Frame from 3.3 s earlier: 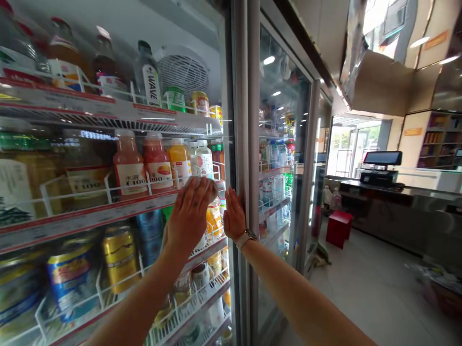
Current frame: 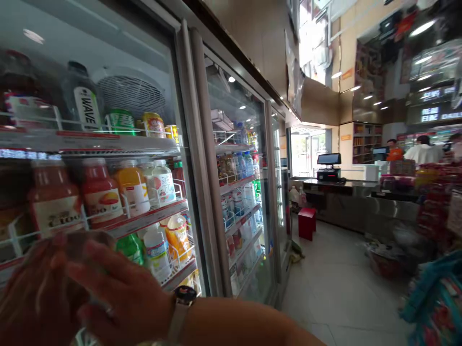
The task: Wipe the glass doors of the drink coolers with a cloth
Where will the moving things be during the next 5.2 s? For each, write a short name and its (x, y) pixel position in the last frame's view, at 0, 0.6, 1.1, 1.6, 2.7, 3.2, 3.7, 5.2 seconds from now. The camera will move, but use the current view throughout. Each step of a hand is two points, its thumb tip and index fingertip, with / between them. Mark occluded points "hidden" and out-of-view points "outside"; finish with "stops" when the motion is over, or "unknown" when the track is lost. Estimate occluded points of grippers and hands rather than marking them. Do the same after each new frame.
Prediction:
grayish-white cleaning cloth: (78, 261) outside outside hidden hidden outside outside (90, 326)

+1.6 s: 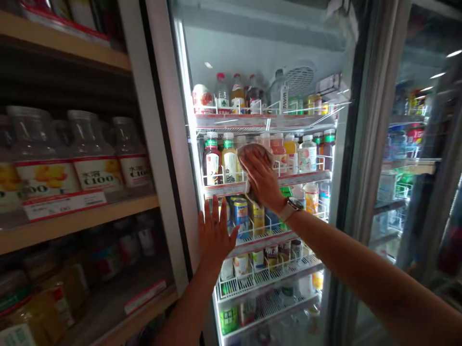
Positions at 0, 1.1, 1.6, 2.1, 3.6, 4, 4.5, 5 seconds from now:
grayish-white cleaning cloth: (254, 165) (253, 231) (291, 175) (291, 225) (306, 209) (311, 196) (326, 204) (321, 230)
left hand: (238, 222)/(224, 202) (244, 226)/(225, 203) (239, 222)/(223, 202) (272, 220)/(261, 204) (270, 225)/(261, 208) (275, 222)/(269, 206) (309, 210)/(312, 193) (316, 213)/(312, 194)
right hand: (250, 176)/(238, 158) (248, 243)/(233, 235) (283, 194)/(274, 180) (287, 234)/(279, 227) (300, 218)/(292, 210) (304, 202)/(297, 191) (324, 212)/(313, 203) (319, 237)/(308, 228)

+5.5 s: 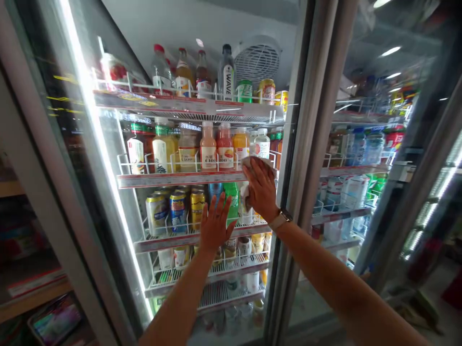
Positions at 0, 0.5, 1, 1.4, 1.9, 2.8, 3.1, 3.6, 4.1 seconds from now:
grayish-white cleaning cloth: (256, 175) (256, 248) (277, 182) (272, 249) (282, 187) (284, 193) (270, 253) (262, 188) (244, 251)
right hand: (251, 187)/(243, 169) (250, 248)/(243, 236) (261, 188)/(270, 169) (264, 250)/(268, 235) (271, 195)/(276, 177) (274, 200)/(280, 183) (264, 254)/(266, 240) (251, 198)/(250, 180) (239, 256)/(228, 248)

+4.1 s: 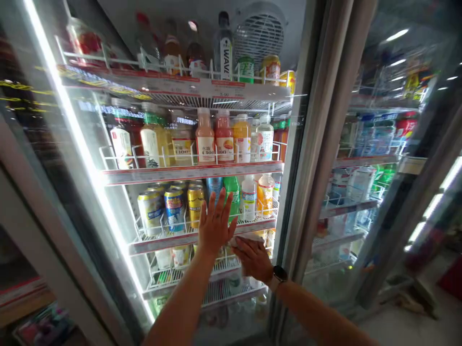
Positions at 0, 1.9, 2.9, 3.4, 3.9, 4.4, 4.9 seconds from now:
grayish-white cleaning cloth: (247, 250) (204, 233) (193, 225) (188, 233) (151, 219) (152, 211) (151, 270)
left hand: (235, 215)/(231, 195) (223, 210)/(211, 191) (165, 230)/(145, 210) (162, 231)/(144, 209) (158, 255)/(137, 225) (179, 216)/(158, 199) (167, 269)/(150, 260)
right hand: (241, 255)/(229, 247) (201, 249)/(184, 243) (189, 238)/(167, 228) (182, 249)/(160, 238) (156, 240)/(146, 203) (185, 213)/(175, 193) (185, 215)/(177, 193)

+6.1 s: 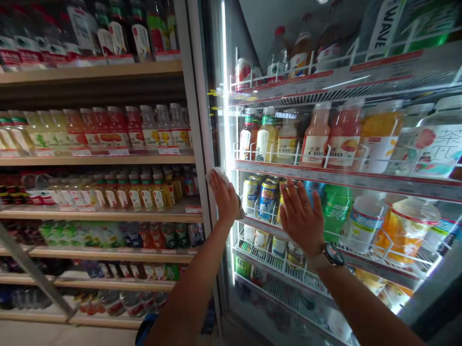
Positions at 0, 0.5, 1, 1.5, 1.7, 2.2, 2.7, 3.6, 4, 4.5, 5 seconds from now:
grayish-white cleaning cloth: (222, 185) (230, 235) (248, 168) (257, 229) (260, 202) (264, 229) (263, 195) (261, 205) (254, 212) (260, 223) (255, 229)
left hand: (230, 187)/(216, 174) (234, 235)/(222, 224) (263, 185)/(254, 163) (267, 239)/(266, 224) (271, 214)/(270, 196) (275, 240)/(277, 225) (275, 210)/(275, 191) (270, 218)/(277, 204) (265, 225)/(263, 209) (270, 236)/(275, 221) (264, 242)/(265, 226)
right hand: (281, 206)/(282, 186) (280, 207)/(281, 187) (281, 206)/(281, 186) (281, 205)/(283, 184) (282, 209)/(284, 188) (285, 240)/(283, 222) (286, 240)/(283, 222) (286, 240)/(283, 222) (287, 242)/(285, 224) stops

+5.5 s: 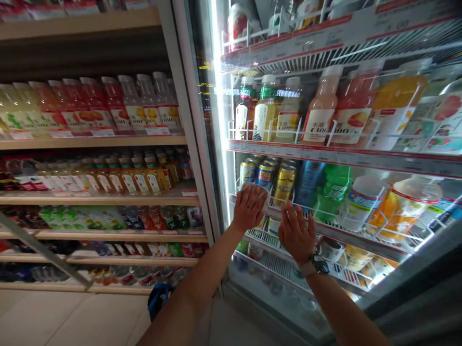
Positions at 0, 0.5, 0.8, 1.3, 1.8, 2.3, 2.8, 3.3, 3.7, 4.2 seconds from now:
grayish-white cleaning cloth: (252, 197) (248, 219) (249, 221) (243, 199) (250, 197) (253, 208) (259, 189) (260, 225) (258, 190) (261, 219)
left hand: (263, 212)/(265, 195) (260, 229)/(258, 215) (260, 228)/(261, 213) (256, 213)/(251, 197) (261, 210)/(262, 194) (261, 220)/(263, 204) (268, 205)/(271, 187) (270, 235)/(272, 221) (270, 205)/(272, 187) (270, 231)/(275, 217)

